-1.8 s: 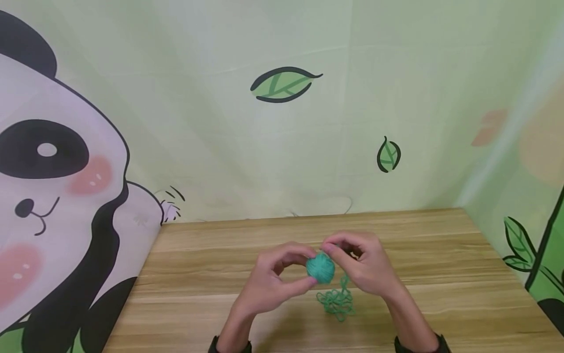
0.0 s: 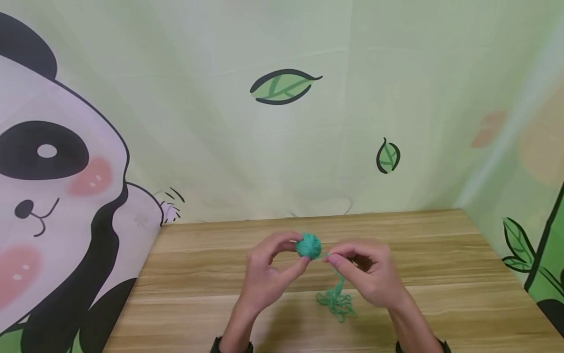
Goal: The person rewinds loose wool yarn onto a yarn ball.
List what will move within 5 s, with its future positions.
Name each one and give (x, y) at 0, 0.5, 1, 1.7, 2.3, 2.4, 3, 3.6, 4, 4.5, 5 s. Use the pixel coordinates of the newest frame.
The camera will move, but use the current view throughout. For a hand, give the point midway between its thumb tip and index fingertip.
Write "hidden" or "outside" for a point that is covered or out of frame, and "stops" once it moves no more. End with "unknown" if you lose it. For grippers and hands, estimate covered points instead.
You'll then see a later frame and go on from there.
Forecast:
teal yarn ball: (308, 247) (322, 268) (313, 258) (304, 241) (320, 263) (321, 266) (318, 267) (304, 242) (311, 250) (323, 269) (316, 262)
left hand: (301, 244) (311, 263) (301, 252) (296, 237) (310, 258) (311, 260) (306, 260) (295, 238) (303, 246) (313, 263) (303, 256)
right hand: (321, 255) (322, 240) (311, 245) (310, 261) (324, 239) (322, 237) (314, 239) (306, 263) (311, 261) (316, 246) (314, 244)

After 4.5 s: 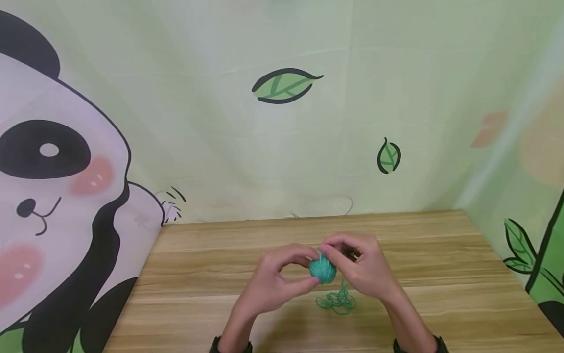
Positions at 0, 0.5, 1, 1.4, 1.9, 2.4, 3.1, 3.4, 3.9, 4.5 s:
teal yarn ball: (323, 269) (316, 262) (305, 249) (306, 244) (314, 251) (321, 262) (312, 256) (309, 247) (310, 247) (320, 261)
left hand: (314, 263) (304, 256) (295, 244) (297, 241) (306, 248) (309, 257) (301, 250) (300, 243) (301, 244) (309, 255)
right hand: (316, 245) (314, 244) (309, 250) (302, 264) (317, 254) (319, 244) (311, 254) (308, 261) (310, 263) (321, 243)

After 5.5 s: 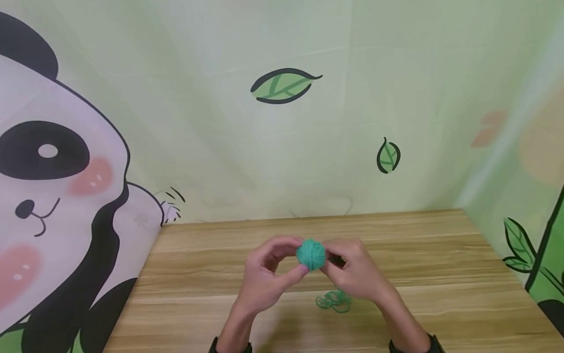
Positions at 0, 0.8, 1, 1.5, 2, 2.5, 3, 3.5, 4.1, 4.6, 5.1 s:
teal yarn ball: (311, 255) (308, 245) (311, 248) (318, 261) (318, 266) (310, 249) (304, 241) (307, 243) (321, 265) (318, 264) (306, 246)
left hand: (299, 249) (300, 243) (303, 246) (308, 256) (306, 259) (300, 244) (294, 236) (299, 239) (311, 258) (307, 255) (298, 239)
right hand: (311, 254) (309, 260) (314, 256) (319, 248) (321, 239) (311, 254) (303, 260) (313, 260) (320, 248) (320, 237) (306, 259)

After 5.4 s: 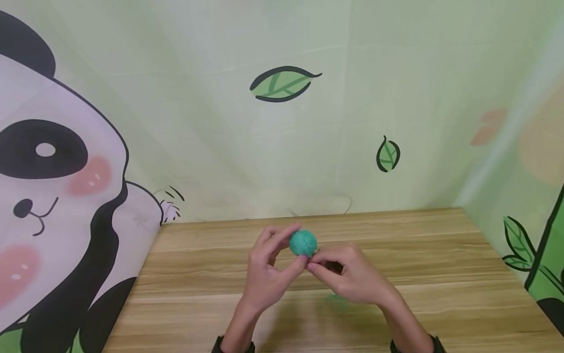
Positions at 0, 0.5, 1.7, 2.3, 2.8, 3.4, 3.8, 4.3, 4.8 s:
teal yarn ball: (303, 244) (304, 241) (322, 264) (312, 251) (308, 245) (321, 268) (320, 269) (305, 243) (309, 247)
left hand: (299, 236) (298, 237) (313, 260) (304, 248) (302, 242) (313, 263) (309, 262) (298, 241) (303, 244)
right hand: (303, 264) (306, 255) (320, 244) (313, 253) (311, 259) (318, 250) (316, 245) (307, 258) (316, 257)

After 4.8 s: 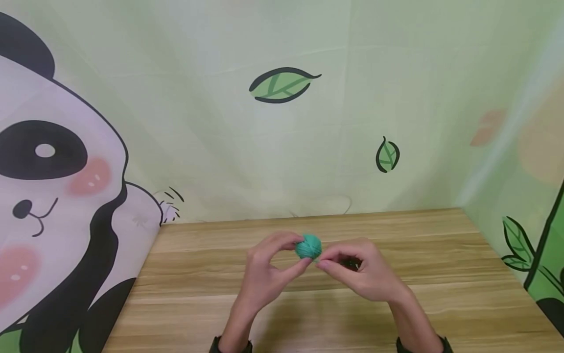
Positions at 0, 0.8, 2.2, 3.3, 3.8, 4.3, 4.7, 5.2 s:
teal yarn ball: (308, 247) (320, 270) (320, 273) (307, 248) (319, 269) (318, 277) (311, 260) (308, 248)
left hand: (302, 245) (308, 265) (311, 266) (300, 245) (311, 264) (308, 269) (302, 254) (300, 245)
right hand: (315, 258) (313, 245) (318, 250) (311, 263) (320, 251) (314, 247) (311, 253) (310, 265)

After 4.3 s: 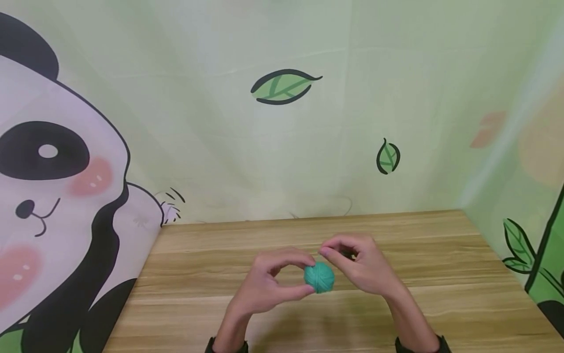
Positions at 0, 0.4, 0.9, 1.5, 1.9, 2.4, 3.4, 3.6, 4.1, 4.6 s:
teal yarn ball: (319, 277) (312, 261) (309, 249) (319, 267) (320, 276) (314, 263) (306, 245) (307, 246) (312, 258) (315, 281)
left hand: (309, 270) (302, 255) (301, 246) (310, 263) (308, 269) (302, 258) (298, 242) (300, 244) (303, 256) (306, 275)
right hand: (315, 248) (312, 254) (311, 266) (320, 253) (317, 249) (314, 246) (309, 255) (311, 252) (310, 254) (314, 275)

